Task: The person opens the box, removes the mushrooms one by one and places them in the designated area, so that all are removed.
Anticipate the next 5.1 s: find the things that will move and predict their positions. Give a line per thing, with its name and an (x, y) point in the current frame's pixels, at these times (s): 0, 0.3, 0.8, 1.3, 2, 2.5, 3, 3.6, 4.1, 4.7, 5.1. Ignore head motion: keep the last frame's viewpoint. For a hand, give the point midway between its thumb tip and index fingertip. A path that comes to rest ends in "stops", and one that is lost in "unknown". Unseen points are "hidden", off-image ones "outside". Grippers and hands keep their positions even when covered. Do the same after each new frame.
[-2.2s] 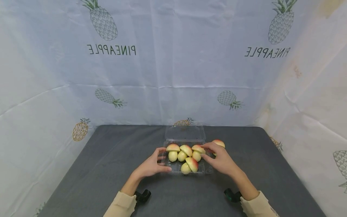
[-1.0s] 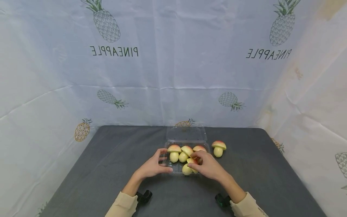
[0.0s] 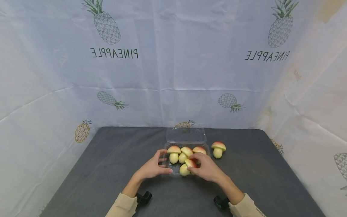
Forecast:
yellow toy mushroom with red cap: (188, 168) (189, 165) (195, 160) (201, 157) (214, 151) (221, 148) (228, 146) (230, 147) (231, 149) stops
right hand: (187, 166) (189, 164) (195, 158) (202, 155) (214, 150) (223, 146) (229, 144) (233, 143) (233, 146) (232, 149) (231, 148)

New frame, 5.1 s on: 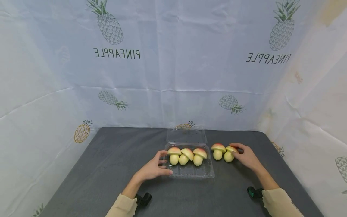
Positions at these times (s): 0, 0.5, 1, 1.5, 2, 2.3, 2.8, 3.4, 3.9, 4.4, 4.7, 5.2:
right hand: (232, 150) (233, 150) (234, 150) (232, 148) (225, 149) (219, 150) (211, 151) (203, 151) (200, 152) stops

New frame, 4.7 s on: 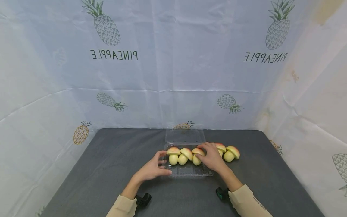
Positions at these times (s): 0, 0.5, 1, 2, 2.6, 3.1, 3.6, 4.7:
yellow toy mushroom with red cap: (198, 156) (199, 156) (201, 154) (208, 154) (217, 155) (225, 153) (233, 151) (244, 153)
right hand: (196, 153) (198, 152) (200, 151) (209, 150) (218, 152) (228, 150) (237, 148) (247, 149)

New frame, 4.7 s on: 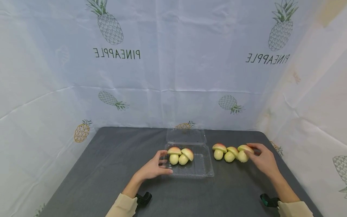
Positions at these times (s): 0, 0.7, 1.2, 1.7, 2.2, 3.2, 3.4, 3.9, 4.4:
right hand: (248, 149) (248, 152) (247, 153) (247, 155) (248, 155) (248, 153) (247, 153) (240, 154) (228, 155)

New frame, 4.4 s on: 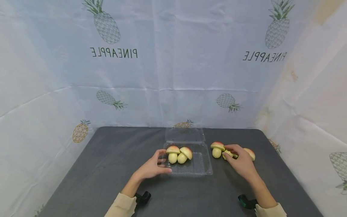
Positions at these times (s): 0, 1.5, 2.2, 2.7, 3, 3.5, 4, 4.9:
yellow toy mushroom with red cap: (184, 155) (184, 155) (184, 155) (185, 155) (185, 155) (186, 154) (189, 154) (199, 153)
right hand: (226, 153) (195, 152) (188, 152) (185, 152) (184, 151) (185, 151) (187, 150) (198, 150)

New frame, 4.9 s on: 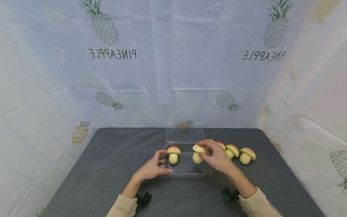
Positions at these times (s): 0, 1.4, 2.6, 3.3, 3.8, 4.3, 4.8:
yellow toy mushroom with red cap: (199, 154) (220, 158) (222, 165) stops
right hand: (198, 151) (220, 155) (221, 161) (222, 161) (221, 159) (212, 154) (201, 151)

